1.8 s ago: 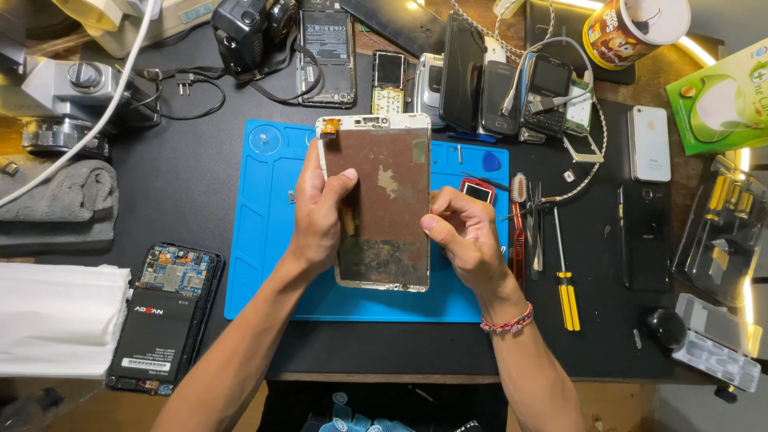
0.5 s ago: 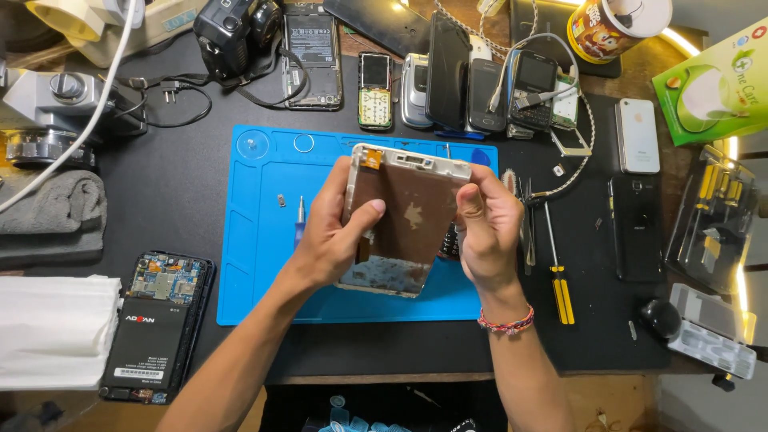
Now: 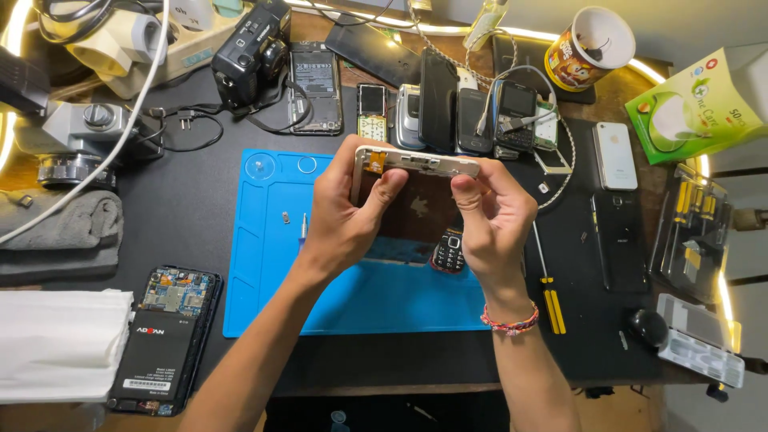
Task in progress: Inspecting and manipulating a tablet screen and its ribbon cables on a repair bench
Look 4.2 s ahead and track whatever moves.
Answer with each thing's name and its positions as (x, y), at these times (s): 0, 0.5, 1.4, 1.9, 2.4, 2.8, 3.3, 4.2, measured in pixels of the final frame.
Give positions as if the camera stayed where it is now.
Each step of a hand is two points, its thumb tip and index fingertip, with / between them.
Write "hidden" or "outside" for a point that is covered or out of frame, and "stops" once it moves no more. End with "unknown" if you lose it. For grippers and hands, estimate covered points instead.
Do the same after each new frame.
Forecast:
white-framed tablet screen with ribbon cables: (414, 204) (408, 199) (409, 202) (416, 206) (408, 202) (412, 205) (388, 208) (383, 201)
left hand: (401, 174)/(396, 161) (395, 182)/(387, 164) (407, 178)/(405, 176) (389, 169)/(398, 180) (426, 188)/(376, 125) (425, 189)/(387, 150) (372, 174)/(355, 157) (380, 179)/(311, 95)
right hand: (457, 177)/(448, 167) (441, 189)/(445, 168) (435, 212)/(444, 181) (429, 216)/(440, 182) (463, 209)/(444, 181) (466, 200)/(450, 189) (428, 221)/(422, 205) (419, 209)/(415, 186)

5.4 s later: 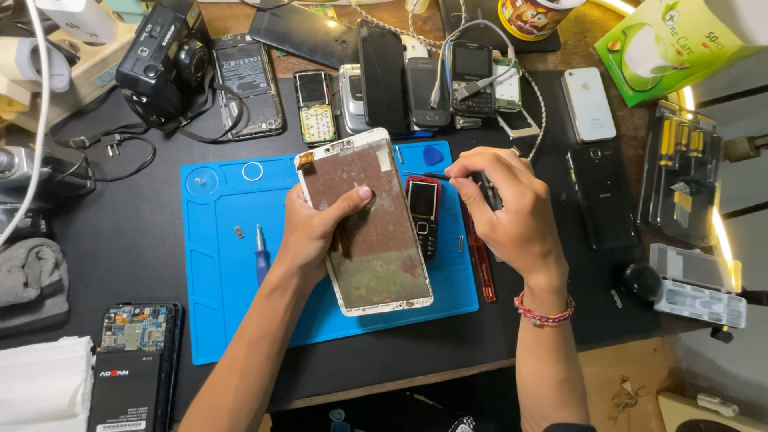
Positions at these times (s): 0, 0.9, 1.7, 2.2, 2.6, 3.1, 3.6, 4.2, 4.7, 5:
white-framed tablet screen with ribbon cables: (365, 223) (362, 220) (349, 210) (357, 211) (310, 195) (372, 236) (367, 237) (339, 217) (373, 182) (372, 181)
thin dark precision screwdriver: (486, 188) (446, 198) (429, 200) (432, 204) (447, 178) hidden hidden (386, 177) (423, 171) (424, 174)
left hand: (379, 187)/(355, 194) (386, 200)/(363, 192) (377, 210)/(353, 210) (377, 204)/(363, 206) (315, 182)/(286, 169) (396, 227)/(374, 214) (391, 219)/(368, 215) (355, 182)/(333, 180) (349, 191)/(351, 159) (369, 213)/(348, 151)
right hand: (453, 173)/(453, 180) (410, 185)/(408, 185) (419, 188)/(417, 192) (422, 192)/(421, 192) (452, 178)/(442, 177) (416, 188)/(418, 196) (416, 177)/(416, 195) (375, 183)/(370, 191) (413, 167)/(401, 165) (417, 166)/(404, 165)

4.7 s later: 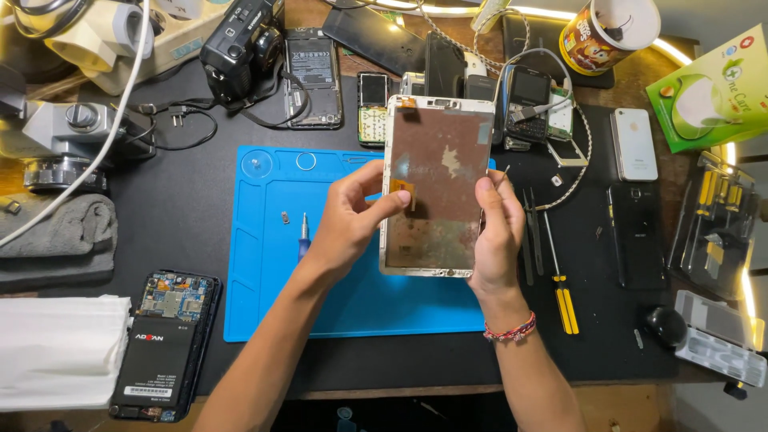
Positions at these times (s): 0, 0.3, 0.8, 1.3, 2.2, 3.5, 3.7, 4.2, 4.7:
white-framed tablet screen with ribbon cables: (436, 188) (433, 187) (431, 169) (398, 145) (446, 164) (468, 202) (468, 199) (456, 189) (433, 167)
thin dark precision screwdriver: (498, 186) (496, 188) (493, 188) (477, 191) hidden (562, 176) (559, 172) (522, 183) (490, 193)
left hand: (413, 194)/(417, 164) (428, 218)/(415, 156) (427, 207)/(408, 150) (407, 188)/(385, 145) (404, 199)/(404, 206) (419, 219)/(415, 225) (425, 209)/(431, 211) (414, 201)/(421, 194) (392, 184)/(398, 173)
right hand: (478, 180)/(465, 176) (479, 179)/(465, 177) (476, 186)/(474, 209) (453, 196)/(449, 203) (490, 187)/(482, 186) (520, 177)/(524, 181) (516, 167)/(516, 162) (518, 165)/(509, 159) (463, 184)/(470, 210)

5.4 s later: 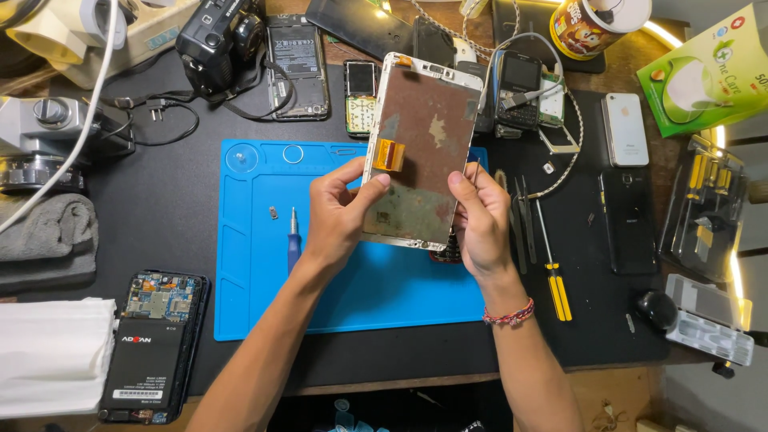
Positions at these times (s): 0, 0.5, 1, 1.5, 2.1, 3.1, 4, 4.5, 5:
white-framed tablet screen with ribbon cables: (420, 152) (383, 141) (378, 142) (460, 206) (435, 142) (462, 123) (470, 110) stops
thin dark precision screwdriver: (475, 175) (458, 176) (447, 171) hidden hidden hidden hidden hidden hidden
left hand: (391, 177)/(398, 161) (373, 167)/(367, 153) (358, 172)/(359, 154) (390, 182)/(416, 191) (395, 191)/(384, 152) (408, 190)/(407, 149) (394, 178)/(395, 141) (389, 177)/(393, 140) (385, 172)/(388, 139)
right hand: (454, 173)/(460, 194) (461, 178)/(436, 166) (432, 184)/(436, 167) (544, 165)/(463, 146) (475, 175)/(478, 144) (491, 170)/(506, 140) (491, 175)/(508, 150) (497, 171)/(505, 147) (484, 171)/(506, 149)

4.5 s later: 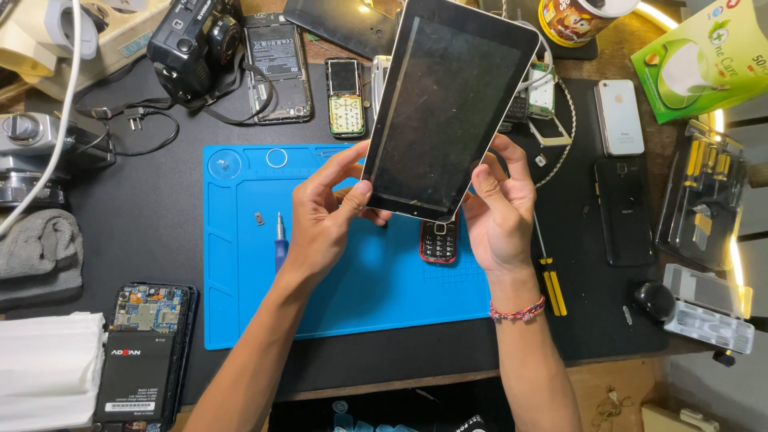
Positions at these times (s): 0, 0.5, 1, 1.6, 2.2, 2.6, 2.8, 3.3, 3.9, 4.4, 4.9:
white-framed tablet screen with ribbon cables: (446, 110) (449, 110) (429, 207) (390, 192) (390, 188) (389, 179) (385, 176) (387, 179) (382, 193) (392, 189) (389, 199)
left hand: (370, 182)/(372, 144) (365, 177)/(367, 143) (349, 166)/(355, 151) (339, 174)/(341, 127) (334, 178)/(316, 121) (333, 171)/(315, 126) (329, 167)/(312, 125) (330, 166)/(317, 129) (333, 161)/(346, 166) (337, 164)/(351, 161) (327, 166)/(345, 192)
right hand: (482, 170)/(490, 145) (468, 171)/(490, 147) (446, 215)/(459, 181) (439, 175)/(434, 186) (439, 173)/(436, 180) (451, 175)/(448, 159) (447, 182)/(445, 154) (439, 185)/(444, 149) (428, 184)/(433, 138) (445, 171)/(443, 130) (438, 170)/(425, 133)

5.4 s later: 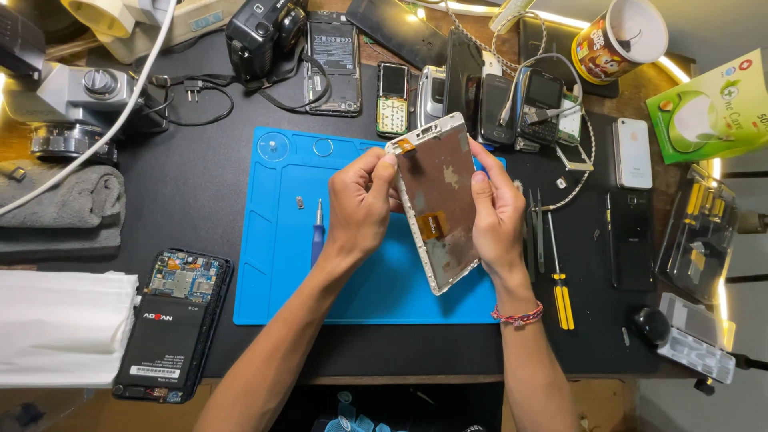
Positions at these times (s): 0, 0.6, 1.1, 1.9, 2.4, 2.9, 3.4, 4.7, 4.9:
white-framed tablet screen with ribbon cables: (439, 203) (437, 176) (405, 164) (435, 183) (428, 173) (438, 174) (445, 176) (443, 181) (454, 187)
thin dark precision screwdriver: hidden hidden hidden (516, 195) (509, 180) (515, 182) (516, 183) (513, 180) (525, 182)
left hand: (391, 158)/(405, 183) (437, 191)/(421, 144) (403, 179)/(374, 117) (425, 193)/(409, 129) (413, 173)/(401, 123) (422, 187)/(408, 129) (426, 192)/(418, 135) (419, 193)/(410, 131) (426, 194)/(417, 130)
right hand: (482, 171)/(472, 139) (478, 167)/(489, 131) (491, 184)/(492, 165) (498, 188)/(497, 186) (523, 182)/(497, 172) (513, 172)/(502, 168) (510, 171)/(502, 168) (511, 169)/(498, 175) (530, 171)/(514, 174)

